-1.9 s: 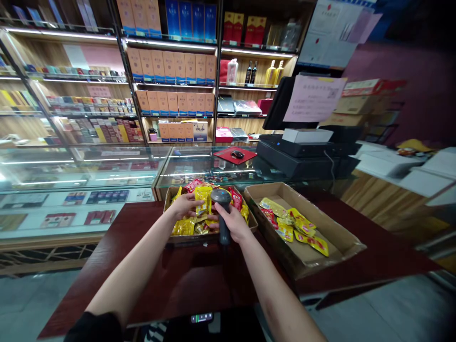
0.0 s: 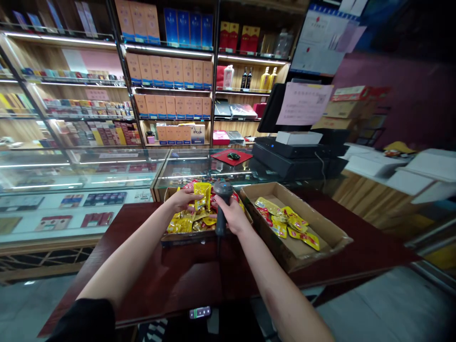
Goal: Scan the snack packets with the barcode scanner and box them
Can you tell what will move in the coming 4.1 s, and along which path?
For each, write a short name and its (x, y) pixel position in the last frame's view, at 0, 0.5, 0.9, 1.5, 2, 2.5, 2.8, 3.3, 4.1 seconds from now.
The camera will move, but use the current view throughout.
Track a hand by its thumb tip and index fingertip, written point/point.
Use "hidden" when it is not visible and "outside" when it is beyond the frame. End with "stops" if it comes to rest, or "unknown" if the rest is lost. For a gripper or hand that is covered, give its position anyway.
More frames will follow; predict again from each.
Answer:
gray handheld barcode scanner: (222, 201) (227, 200) (282, 195) (317, 207) (259, 193) (205, 204) (205, 208) (207, 208) (223, 200)
yellow snack packet: (202, 196) (207, 194) (253, 188) (267, 205) stops
pale gold snack packet: hidden hidden hidden hidden hidden (192, 212) (191, 212) (191, 209) (202, 201)
left hand: (206, 197)/(204, 193) (211, 197)/(208, 194) (266, 189)/(258, 187) (287, 194)/(273, 189) (233, 188)/(231, 185) (188, 213)/(189, 205) (189, 218)/(185, 202) (194, 216)/(189, 206) (205, 191)/(199, 192)
right hand: (215, 197)/(216, 196) (219, 195)/(218, 192) (274, 189)/(275, 188) (314, 197)/(312, 201) (253, 186)/(250, 192) (199, 201)/(198, 201) (199, 203)/(198, 204) (201, 203)/(199, 204) (219, 194)/(216, 195)

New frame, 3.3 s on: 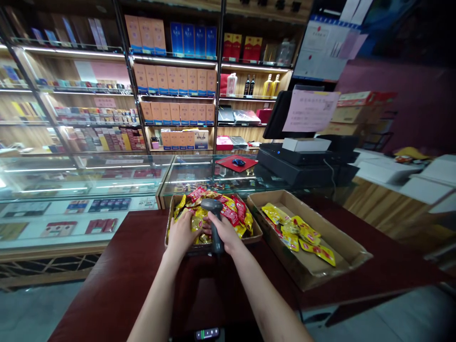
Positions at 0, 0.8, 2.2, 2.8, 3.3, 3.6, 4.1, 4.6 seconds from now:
gray handheld barcode scanner: (214, 219) (232, 210) (218, 239) (218, 238) (242, 211) (243, 208) (219, 241) (217, 240)
pale gold snack packet: (197, 219) (210, 212) (217, 206) (220, 205) (217, 211) (219, 206) stops
left hand: (201, 227)/(196, 215) (212, 201)/(206, 202) (220, 204)/(215, 200) (222, 204)/(219, 199) (222, 209)/(221, 203) (215, 204)/(211, 203) (209, 202)/(204, 201) (211, 204)/(205, 203)
right hand: (208, 213)/(206, 214) (228, 204)/(224, 205) (211, 241)/(211, 240) (212, 239)/(211, 239) (239, 207)/(236, 206) (239, 203)/(236, 202) (212, 243)/(212, 241) (209, 242)/(210, 239)

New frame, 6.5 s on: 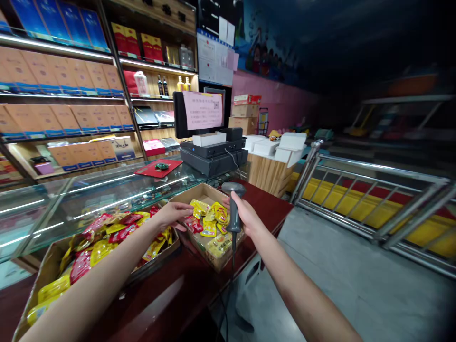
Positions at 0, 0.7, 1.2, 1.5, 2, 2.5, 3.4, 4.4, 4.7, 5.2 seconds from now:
gray handheld barcode scanner: (234, 202) (138, 221) (125, 236) (122, 240) (120, 231) (117, 239) (107, 275) (100, 278) (124, 244) (132, 224)
red snack packet: hidden (122, 239) (118, 240) (113, 241) (93, 252) (107, 243) (105, 224) (105, 224) (104, 231) (118, 235)
left hand: (196, 212)/(194, 209) (109, 241)/(111, 234) (122, 246)/(112, 233) (119, 247)/(104, 231) (83, 261)/(85, 227) (104, 236)/(105, 237) (102, 222)/(96, 222) (97, 224)/(95, 221) (96, 228)/(94, 226) (102, 236)/(103, 233)
right hand: (231, 192)/(225, 199) (126, 221)/(131, 217) (111, 239)/(119, 230) (110, 243)/(115, 231) (112, 230)/(112, 227) (106, 235)/(110, 232) (87, 286)/(103, 275) (82, 287)/(96, 280) (109, 246)/(118, 239) (127, 209)/(121, 221)

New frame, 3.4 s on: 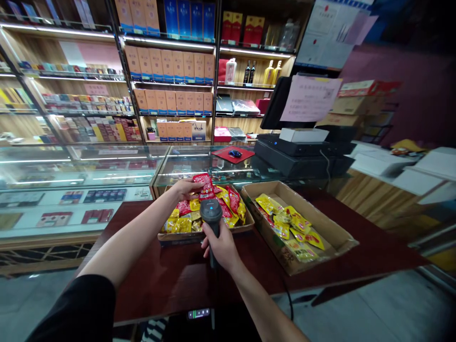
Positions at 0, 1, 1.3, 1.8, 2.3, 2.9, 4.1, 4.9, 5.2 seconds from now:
gray handheld barcode scanner: (212, 223) (210, 223) (225, 207) (229, 194) (304, 204) (319, 206) (240, 207) (219, 192) (219, 192)
red snack packet: (204, 186) (203, 186) (202, 191) (210, 198) (272, 206) (294, 236) stops
red snack packet: hidden hidden hidden hidden hidden hidden (216, 209) (208, 199) (208, 196)
left hand: (206, 184)/(200, 183) (205, 184)/(200, 182) (204, 187)/(200, 185) (209, 194)/(206, 192) (280, 198)/(272, 197) (278, 199)/(272, 196) (207, 209)/(200, 196) (210, 209)/(205, 206) (215, 208)/(208, 201)
right hand: (204, 224)/(206, 222) (203, 223)/(204, 223) (219, 204)/(218, 201) (228, 181)/(222, 189) (306, 193)/(296, 198) (322, 195)/(312, 199) (236, 202)/(234, 198) (218, 187)/(211, 188) (218, 182)/(212, 190)

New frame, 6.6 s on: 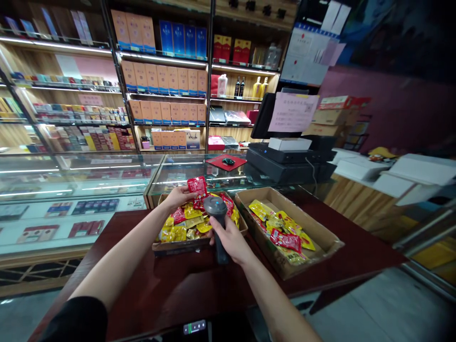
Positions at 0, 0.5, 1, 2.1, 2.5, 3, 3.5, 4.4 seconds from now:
gray handheld barcode scanner: (217, 219) (207, 232) (208, 233) (272, 206) (289, 198) (277, 196) (213, 206) (212, 208)
red snack packet: (197, 188) (199, 194) (200, 195) (214, 199) (267, 194) (269, 199) (271, 205) (271, 205)
left hand: (200, 195)/(199, 192) (198, 199)/(197, 195) (199, 201)/(198, 199) (211, 203)/(209, 199) (264, 197)/(260, 193) (248, 196)/(246, 193) (184, 209)/(184, 203) (180, 205)/(174, 195)
right hand: (211, 218)/(211, 219) (200, 232)/(201, 232) (201, 233)/(202, 233) unknown

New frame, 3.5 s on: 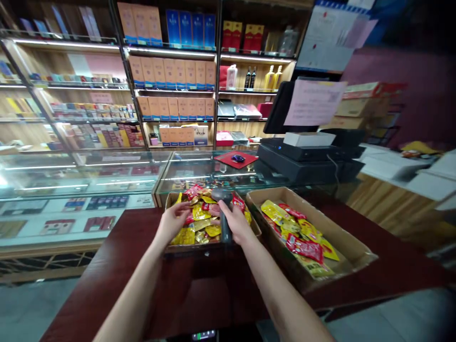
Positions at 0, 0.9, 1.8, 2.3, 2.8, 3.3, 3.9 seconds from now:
gray handheld barcode scanner: (224, 209) (222, 211) (225, 202) (218, 204) (224, 199) (217, 207) (212, 220)
yellow snack packet: (199, 212) (193, 207) (207, 199) (202, 199) (201, 189) (199, 188) (202, 186)
left hand: (192, 211)/(192, 204) (188, 206)/(182, 195) (201, 189)/(195, 177) (198, 185)/(196, 179) (199, 192)/(199, 191) stops
right hand: (220, 201)/(219, 203) (217, 202)/(216, 206) (215, 198)/(218, 197) (209, 202)/(214, 198) (217, 195)/(219, 194) (212, 206)/(211, 206) (210, 220)/(207, 222)

